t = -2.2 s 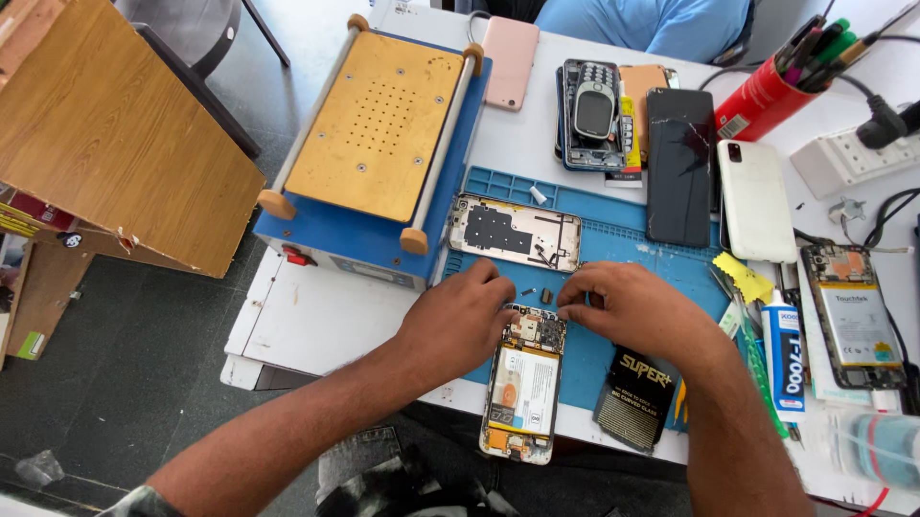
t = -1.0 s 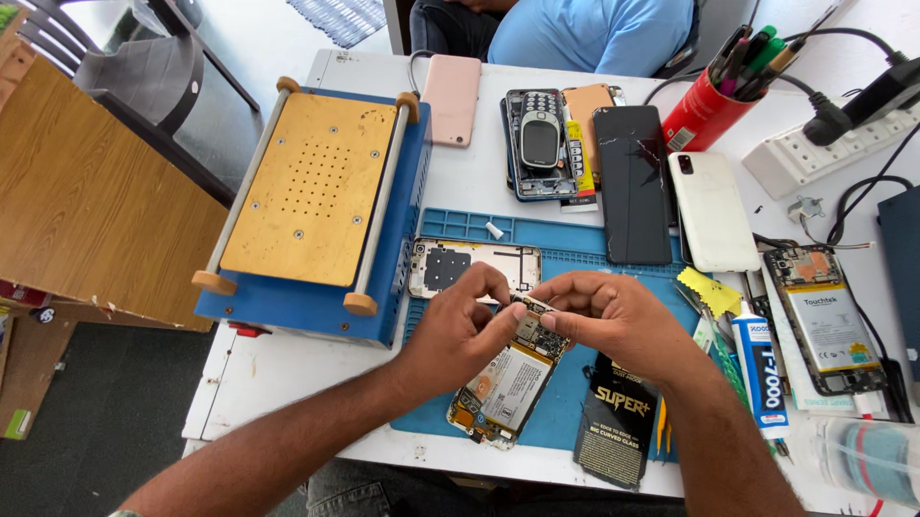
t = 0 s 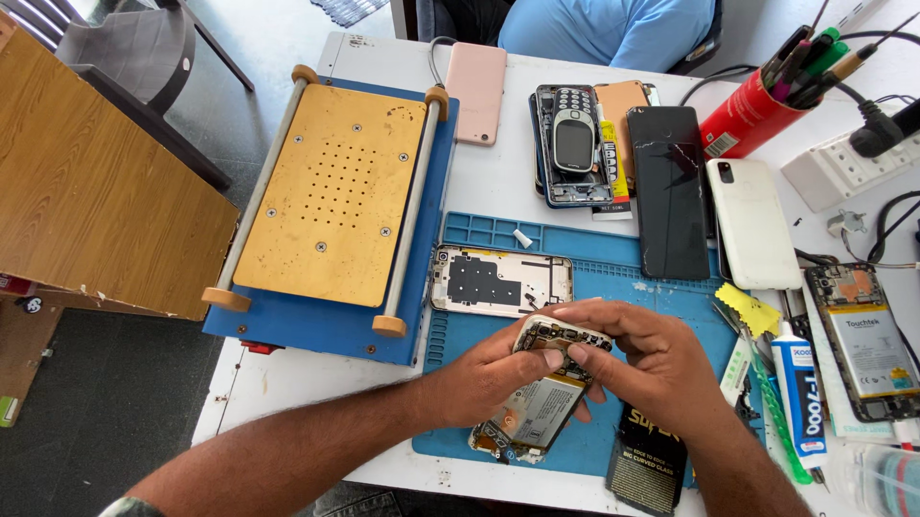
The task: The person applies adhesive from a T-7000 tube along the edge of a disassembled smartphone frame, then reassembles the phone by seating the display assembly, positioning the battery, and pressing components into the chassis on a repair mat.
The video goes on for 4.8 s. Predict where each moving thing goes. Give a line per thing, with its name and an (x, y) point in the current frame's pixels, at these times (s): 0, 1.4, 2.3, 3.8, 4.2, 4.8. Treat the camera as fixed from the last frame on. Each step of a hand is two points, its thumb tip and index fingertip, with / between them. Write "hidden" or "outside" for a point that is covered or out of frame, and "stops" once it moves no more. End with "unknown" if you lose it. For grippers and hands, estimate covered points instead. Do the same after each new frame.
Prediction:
opened smartphone chassis with battery: (540, 389) (557, 369) (550, 372) (533, 371) stops
left hand: (556, 345)/(591, 322) (535, 315)/(585, 292) (562, 329)/(596, 310) (544, 320)/(588, 302) (552, 327)/(590, 311) (551, 326)/(592, 312)
right hand: (578, 354)/(565, 317) (594, 322)/(589, 311) (588, 332)/(584, 327) (591, 349)/(594, 323) stops

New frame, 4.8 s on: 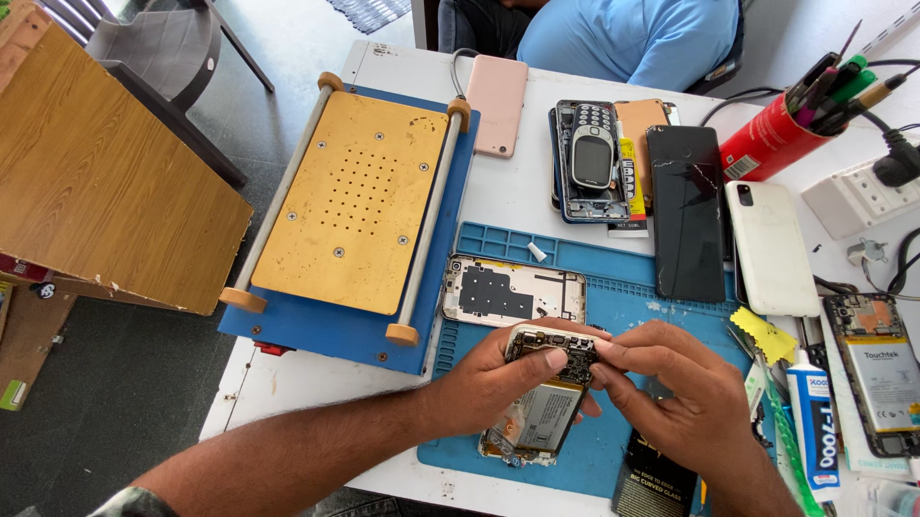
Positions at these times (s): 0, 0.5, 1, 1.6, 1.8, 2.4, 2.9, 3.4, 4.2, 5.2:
opened smartphone chassis with battery: (540, 396) (541, 404) (539, 403) (537, 403) (582, 425) outside (507, 481) (504, 467) (523, 410) (523, 410)
small camera module: hidden hidden hidden hidden hidden (611, 422) (590, 399) (614, 350) stops
tiny dark phone component: hidden hidden hidden hidden hidden (562, 401) (562, 401) (562, 401) (618, 461) (595, 448)
left hand: (558, 354)/(600, 340) (560, 351)/(596, 321) (560, 344)/(597, 328) (597, 381)/(590, 338) (660, 450)/(659, 398) outside outside/(616, 483) outside/(584, 471) (536, 486)/(583, 457) (566, 507)/(582, 443)
right hand: (600, 378)/(603, 354) (609, 358)/(592, 354) (599, 353)/(590, 363) (632, 375)/(615, 371) (726, 352)/(655, 347) (627, 416)/(617, 389) (601, 427)/(600, 405) (658, 368)/(644, 346) (643, 492)/(635, 460) (619, 484)/(605, 461)

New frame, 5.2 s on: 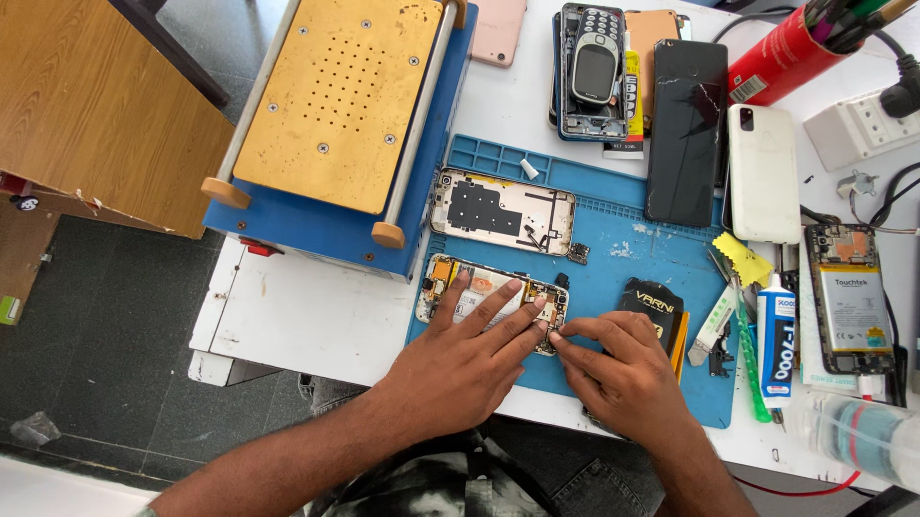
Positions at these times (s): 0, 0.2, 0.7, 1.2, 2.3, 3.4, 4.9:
left hand: (518, 374)/(536, 324) (517, 376)/(537, 326) (516, 378)/(535, 328) (515, 373)/(534, 322) (510, 370)/(524, 326) (652, 463)/(670, 418) (607, 493)/(622, 469)
right hand: (564, 358)/(554, 338) (570, 359)/(558, 338) (577, 365)/(557, 345) (588, 361)/(561, 332) (573, 348)/(552, 335) outside/(565, 342) (613, 325)/(610, 359)

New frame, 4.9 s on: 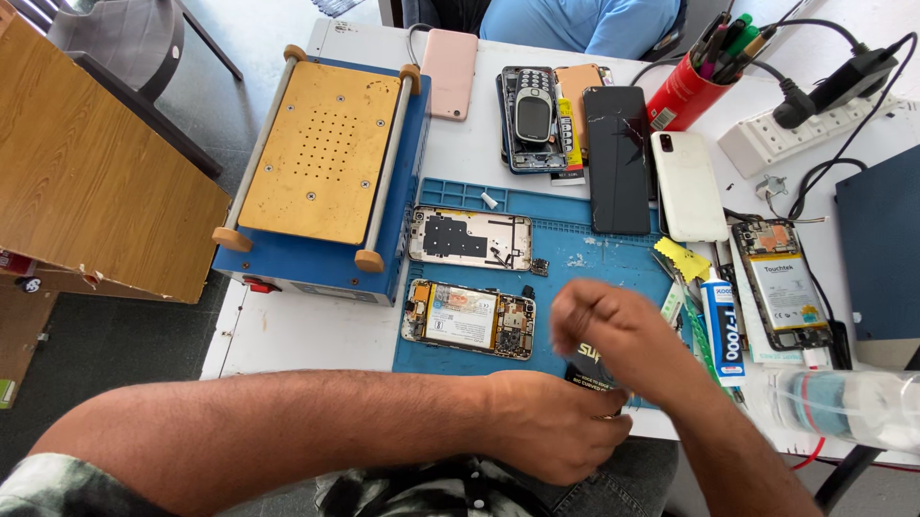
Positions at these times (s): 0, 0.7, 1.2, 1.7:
left hand: (576, 453)/(587, 431) (479, 362)/(492, 315) (487, 354)/(482, 311) (486, 354)/(480, 307)
right hand: (558, 303)/(562, 334) (561, 336)/(545, 319) (532, 328)/(506, 289) (529, 323)/(502, 291)

